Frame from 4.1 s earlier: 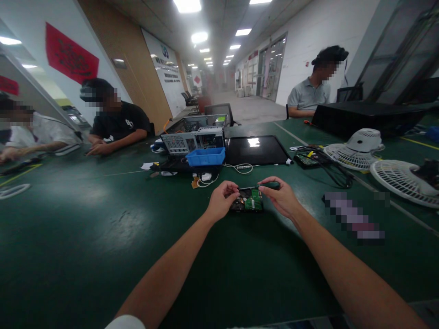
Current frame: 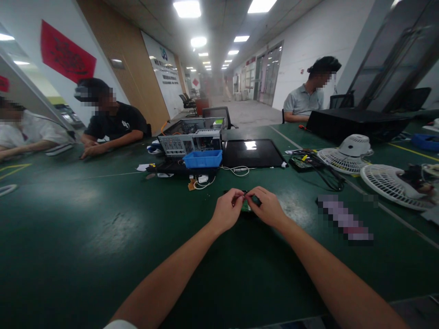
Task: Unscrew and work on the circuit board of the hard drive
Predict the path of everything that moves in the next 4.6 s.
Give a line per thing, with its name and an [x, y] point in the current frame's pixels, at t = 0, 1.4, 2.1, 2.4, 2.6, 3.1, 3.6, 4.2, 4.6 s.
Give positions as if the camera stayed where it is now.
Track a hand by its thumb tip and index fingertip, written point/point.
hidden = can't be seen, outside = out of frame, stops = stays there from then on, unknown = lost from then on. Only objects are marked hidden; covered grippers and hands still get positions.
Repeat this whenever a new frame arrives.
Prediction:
screwdriver with dark green handle: [254, 199] [264, 197] [262, 200] [261, 202] [263, 202] [274, 186] [274, 178] [267, 183] [266, 184]
left hand: [242, 197]/[245, 195] [256, 224]/[261, 213] [255, 223]/[261, 213] [255, 222]/[261, 213] [254, 222]/[261, 213] [252, 220]/[256, 213] stops
right hand: [250, 198]/[246, 198] [261, 195]/[260, 196] [262, 202]/[261, 202] [263, 205]/[260, 204] [263, 204]/[259, 202] [270, 186]/[268, 180] [270, 180]/[274, 171] [264, 184]/[266, 174] [263, 186]/[265, 175]

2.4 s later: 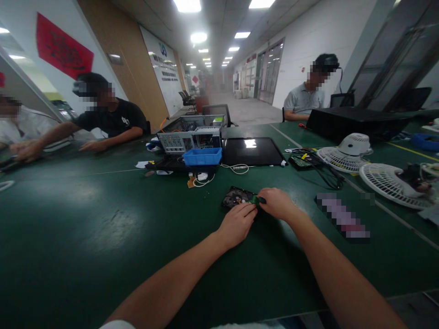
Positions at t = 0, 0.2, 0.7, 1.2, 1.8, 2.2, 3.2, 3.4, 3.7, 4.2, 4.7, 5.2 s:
screwdriver with dark green handle: [261, 200] [262, 200] [273, 184] [274, 177] [266, 181] stops
right hand: [262, 203]/[259, 201] [263, 202]/[258, 200] [270, 184]/[268, 178] [270, 178]/[273, 169] [263, 182]/[266, 172] [263, 184]/[265, 173] [263, 183]/[264, 173] [261, 182]/[266, 169] [263, 183]/[265, 168] [263, 181]/[267, 168] [263, 182]/[269, 172] [264, 180]/[270, 170]

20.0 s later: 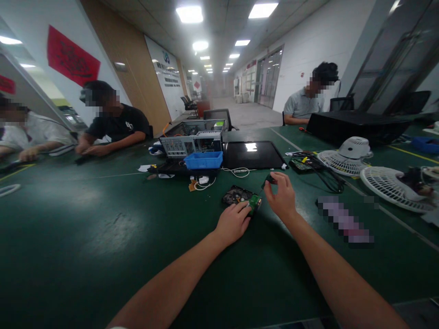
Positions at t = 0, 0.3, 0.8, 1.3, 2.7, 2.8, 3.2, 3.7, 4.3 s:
left hand: [249, 218]/[254, 208] [249, 218]/[253, 209] [249, 218]/[253, 208] [249, 217]/[253, 208] [249, 218]/[253, 208] [249, 218]/[253, 208] [249, 217]/[253, 209] [247, 213]/[249, 212] [252, 215]/[242, 218]

